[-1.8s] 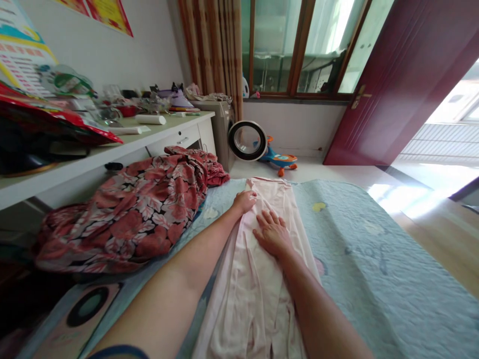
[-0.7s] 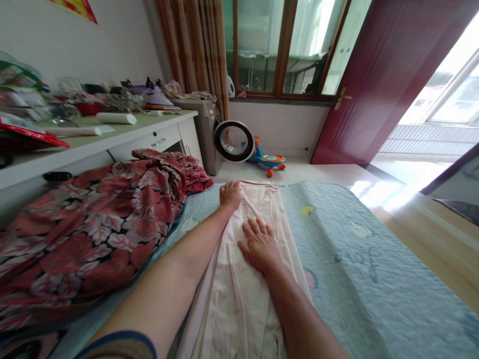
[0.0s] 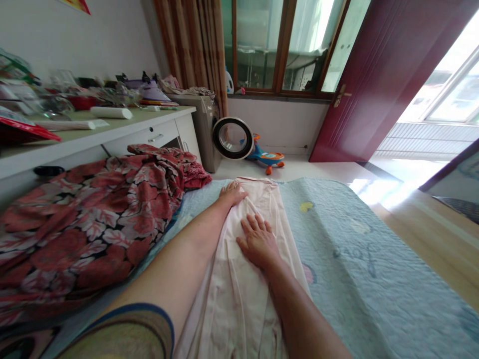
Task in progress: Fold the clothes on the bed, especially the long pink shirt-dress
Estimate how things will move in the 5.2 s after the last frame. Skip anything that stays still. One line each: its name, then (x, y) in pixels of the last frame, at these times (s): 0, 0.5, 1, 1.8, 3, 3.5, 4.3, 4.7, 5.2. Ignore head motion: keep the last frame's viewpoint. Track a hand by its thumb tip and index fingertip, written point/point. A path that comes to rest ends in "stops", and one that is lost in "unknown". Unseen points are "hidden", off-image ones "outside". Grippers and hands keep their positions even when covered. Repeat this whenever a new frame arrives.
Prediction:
long pale pink shirt-dress: (250, 254) (252, 255) (251, 261) (248, 288) (248, 298) (248, 304) (247, 307) (247, 301) (248, 301)
left hand: (247, 192)/(240, 183) (244, 206)/(245, 196) (240, 297)/(237, 263) outside (190, 349)/(200, 334) (190, 356)/(198, 317) outside/(206, 358) (199, 339)/(206, 332) (219, 310)/(220, 304)
right hand: (237, 238)/(241, 222) (238, 238)/(242, 220) (244, 233)/(245, 222) (243, 278)/(243, 259) (227, 333)/(237, 275) (221, 334)/(222, 307) (220, 318)/(223, 292) (224, 302)/(221, 278) (222, 326)/(224, 321)

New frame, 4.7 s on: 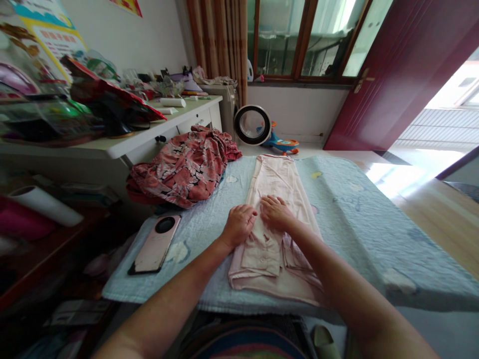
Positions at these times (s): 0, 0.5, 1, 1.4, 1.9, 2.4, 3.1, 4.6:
left hand: (255, 219)/(257, 219) (261, 214)/(260, 214) (260, 212)/(258, 215) (262, 217)/(262, 215) (263, 212)/(263, 212) (257, 210)/(258, 208) (253, 206)/(251, 208) (257, 213)/(256, 203)
right hand: (262, 215)/(259, 205) (263, 220)/(263, 222) (266, 210)/(265, 201) (266, 208)/(264, 199) (266, 203)/(263, 195) (261, 207)/(255, 199) (258, 206)/(256, 198) (267, 205)/(266, 196)

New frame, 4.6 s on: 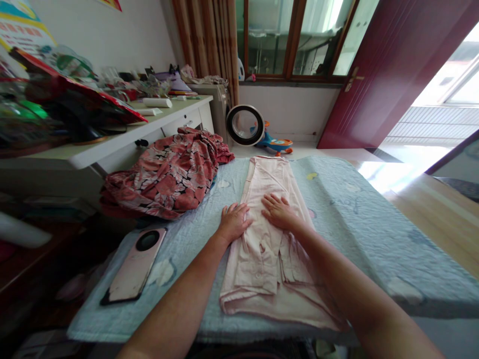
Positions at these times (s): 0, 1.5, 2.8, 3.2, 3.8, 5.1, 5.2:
left hand: (251, 220)/(251, 210) (262, 207)/(264, 202) (251, 208)/(260, 200) stops
right hand: (262, 212)/(260, 201) (270, 213)/(268, 203) (260, 213)/(254, 213) (263, 211)/(255, 208) (266, 218)/(254, 215) stops

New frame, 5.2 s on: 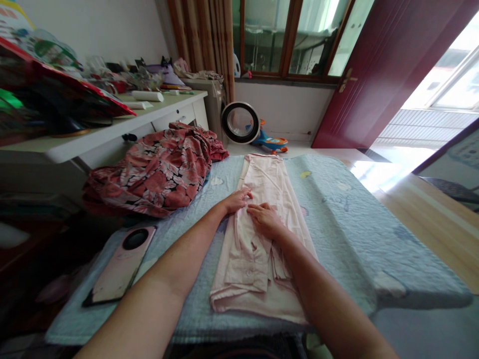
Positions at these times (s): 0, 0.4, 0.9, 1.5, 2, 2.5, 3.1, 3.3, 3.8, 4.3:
left hand: (245, 205)/(254, 200) (244, 204)/(254, 197) (246, 203)/(255, 197) (273, 234)/(274, 220) (275, 231)/(274, 218) (252, 214)/(255, 210) (249, 218)/(252, 213) stops
right hand: (253, 216)/(245, 213) (258, 235)/(245, 230) (265, 235)/(255, 235) (280, 277)/(279, 272) (284, 272)/(282, 278) (286, 198)/(281, 196) (281, 190)/(280, 189) (283, 188)/(282, 188) (280, 189)/(280, 190) (281, 187)/(281, 185)

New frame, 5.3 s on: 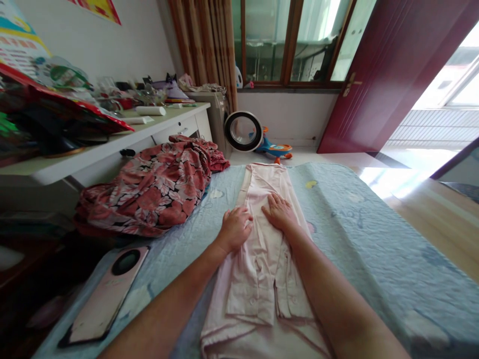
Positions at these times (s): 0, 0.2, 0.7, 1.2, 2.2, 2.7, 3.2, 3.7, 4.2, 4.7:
left hand: (251, 224)/(253, 222) (248, 193)/(252, 189) (259, 182)/(260, 178) (261, 182)/(263, 176) (259, 174)/(257, 169) unknown

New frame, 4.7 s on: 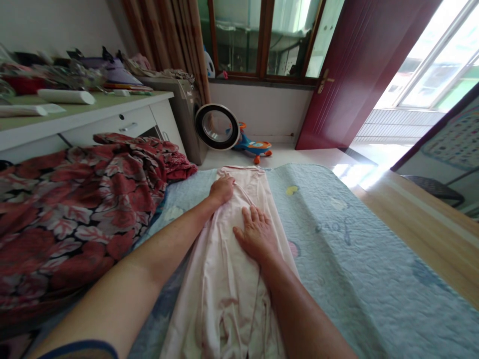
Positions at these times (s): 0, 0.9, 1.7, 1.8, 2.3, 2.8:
left hand: (232, 185)/(235, 184) (236, 187)/(235, 182) (236, 186)/(234, 182) (236, 185)/(233, 182) (241, 210)/(245, 201) unknown
right hand: (235, 228)/(244, 209) (260, 215)/(259, 213) (245, 221)/(244, 212) (244, 222)/(245, 212) (241, 223)/(249, 209) (246, 225)/(250, 209)

